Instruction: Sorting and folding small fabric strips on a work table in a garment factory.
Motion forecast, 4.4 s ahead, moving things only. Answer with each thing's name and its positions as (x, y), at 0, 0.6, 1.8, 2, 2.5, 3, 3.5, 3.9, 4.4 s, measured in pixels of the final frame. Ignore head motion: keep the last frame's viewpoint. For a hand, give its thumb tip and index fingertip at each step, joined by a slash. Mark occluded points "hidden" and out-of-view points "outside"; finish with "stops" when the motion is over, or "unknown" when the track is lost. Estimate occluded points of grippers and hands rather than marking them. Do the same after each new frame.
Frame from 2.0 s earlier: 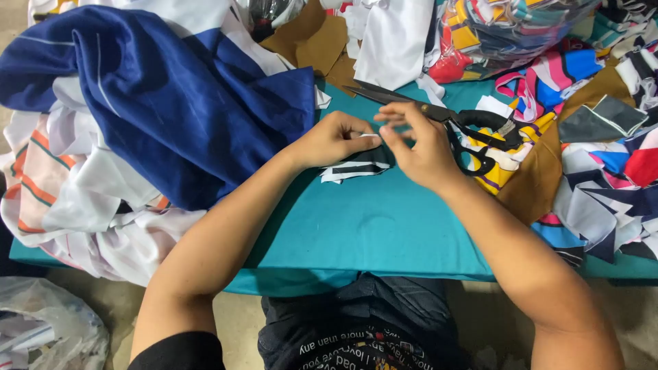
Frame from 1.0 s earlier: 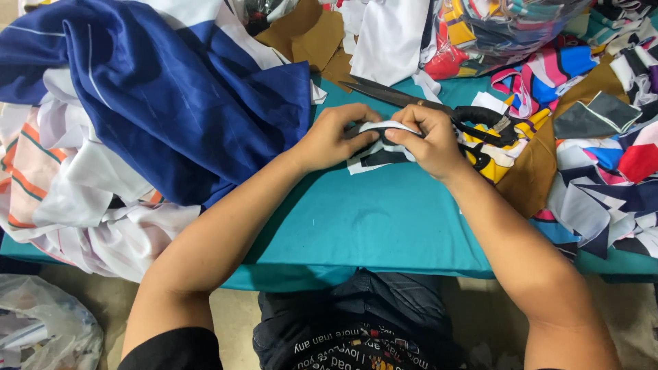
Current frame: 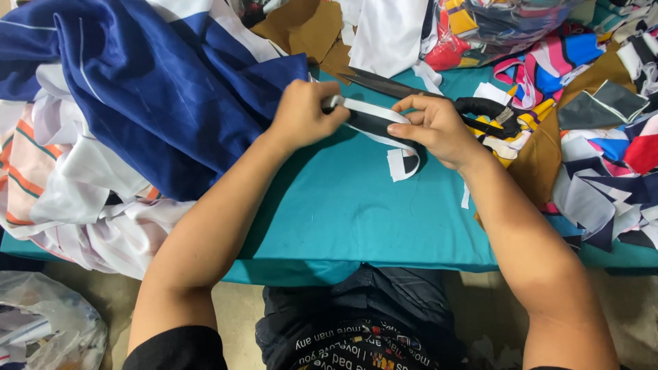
black and white fabric strip: (378, 124) (378, 138) (378, 136) (377, 141) (375, 131) stops
left hand: (340, 108)/(331, 109) (364, 131)/(363, 127) (365, 132)/(376, 126) (379, 138)/(389, 123) (379, 136)/(383, 111) (373, 112)/(381, 107) (374, 127)/(379, 121) (379, 121)/(375, 112) (378, 128)/(378, 112)
right hand: (388, 130)/(390, 119) (383, 135)/(379, 120) (385, 133)/(383, 125) (380, 133)/(376, 122) (386, 126)/(384, 107) (383, 124)/(383, 112) (387, 120)/(388, 113) (391, 113)/(390, 110) (390, 113)/(384, 118)

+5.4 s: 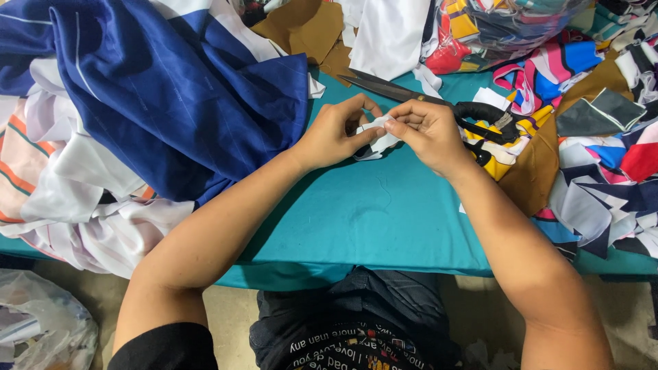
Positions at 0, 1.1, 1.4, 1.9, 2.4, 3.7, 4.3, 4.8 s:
black and white fabric strip: (376, 138) (380, 135) (380, 130) (378, 129) (385, 120) (382, 109) (394, 113) (392, 111)
left hand: (379, 130)/(380, 118) (376, 130)/(377, 119) (374, 126)/(376, 119) (365, 143)/(361, 144) (350, 127)/(347, 132) (317, 126)/(304, 121) (320, 135)/(317, 129) (316, 141)/(323, 124)
right hand: (385, 122)/(384, 118) (384, 129)/(386, 118) (393, 115)/(395, 110) (436, 84)/(434, 81) (467, 69)/(467, 67) (471, 72)/(471, 72) (477, 74)/(473, 73) (477, 71)/(476, 68)

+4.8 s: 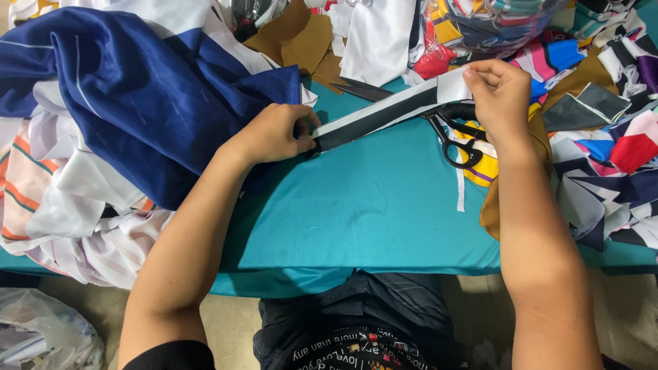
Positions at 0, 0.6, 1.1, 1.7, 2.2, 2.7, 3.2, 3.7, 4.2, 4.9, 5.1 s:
black and white fabric strip: (386, 114) (388, 127) (385, 136) (397, 130) (394, 131) (392, 130) (394, 129) (396, 133) (404, 142) (404, 141) (398, 146)
left hand: (312, 147)/(318, 130) (321, 168)/(338, 144) (325, 183)/(315, 167) (344, 178)/(355, 170) (330, 179)/(322, 168) (320, 176)/(327, 172) (324, 170)/(331, 167) (325, 183)/(331, 189) (390, 183)/(393, 180) (380, 186)/(397, 161) (374, 182)/(386, 166)
right hand: (466, 71)/(465, 68) (469, 71)/(465, 69) (457, 78)/(455, 72) (469, 75)/(465, 76) (469, 73)/(466, 72) (468, 73)/(463, 72) (467, 74)/(463, 72) (464, 72)/(461, 71) (447, 78)/(443, 75) (456, 66)/(454, 65) (429, 81)/(430, 72)

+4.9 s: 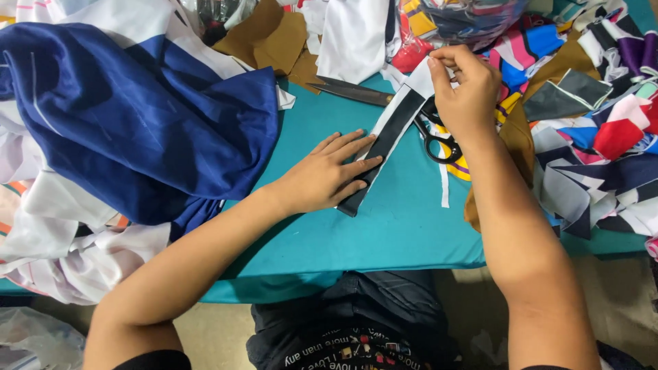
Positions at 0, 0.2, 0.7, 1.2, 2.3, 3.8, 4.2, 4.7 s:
black and white fabric strip: (386, 139) (379, 145) (367, 159) (363, 170) (351, 132) (340, 152) stops
left hand: (364, 186)/(380, 159) (358, 182)/(370, 166) (336, 138)/(337, 135) (356, 188)/(357, 168) (323, 133)/(319, 139) (310, 149)/(305, 153) (314, 136)/(289, 139) (315, 176)/(317, 149)
right hand: (434, 59)/(433, 59) (407, 77)/(407, 67) (345, 179)/(337, 173) (397, 137)/(376, 112) (389, 119)/(384, 109) (356, 134)/(349, 114) (361, 121)/(361, 107) (359, 136)/(357, 120)

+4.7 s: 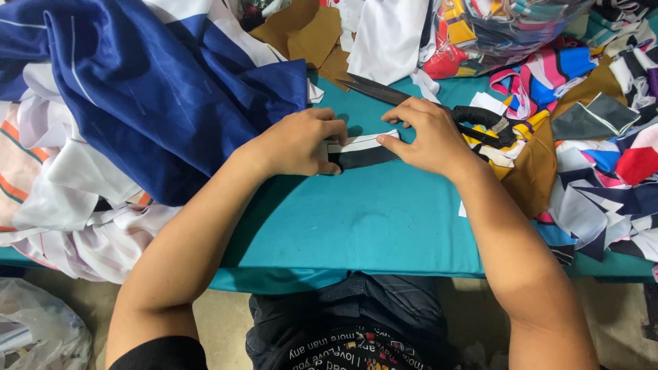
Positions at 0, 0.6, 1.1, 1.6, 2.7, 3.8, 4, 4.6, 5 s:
black and white fabric strip: (363, 151) (359, 152) (361, 153) (363, 143) (372, 134) (371, 119) (371, 119) (364, 108) (357, 124)
left hand: (336, 173)/(341, 146) (333, 161)/(331, 139) (335, 164)/(335, 143) (345, 141)/(343, 133) (345, 138)/(352, 129) (341, 109)/(349, 103) (339, 107)/(344, 102) (331, 98)/(333, 95) (340, 112)/(338, 112)
right hand: (383, 138)/(383, 121) (384, 142)/(385, 131) (384, 146)/(382, 135) (388, 142)/(378, 131) (387, 136)/(381, 129) (390, 133)/(384, 126) (393, 131)/(385, 126) (401, 120)/(395, 112) (390, 118)/(399, 110)

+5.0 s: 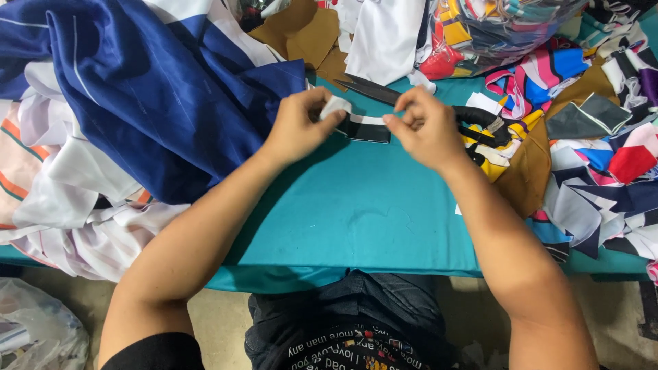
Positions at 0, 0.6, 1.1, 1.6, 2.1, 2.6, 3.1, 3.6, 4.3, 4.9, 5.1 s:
black and white fabric strip: (357, 123) (363, 123) (369, 129) (369, 130) (369, 135) (375, 154) (353, 149) (366, 154) (363, 131) (365, 123) (367, 119)
left hand: (339, 112)/(338, 112) (353, 130)/(365, 123) (359, 131)/(365, 122) (359, 131)/(363, 126) (349, 124)/(362, 99) (365, 162)/(371, 159) (352, 148)/(361, 149) (355, 150)/(365, 149) (348, 134)/(345, 130) (341, 125)/(342, 118) (342, 122)/(343, 115)
right hand: (389, 118)/(398, 110) (366, 123)/(366, 139) (368, 124)/(367, 139) (370, 121)/(364, 135) (370, 129)/(367, 144) (391, 138)/(390, 158) (362, 150)/(360, 126) (363, 156)/(362, 147) (377, 127)/(373, 124) (387, 119)/(381, 116) (390, 117)/(384, 115)

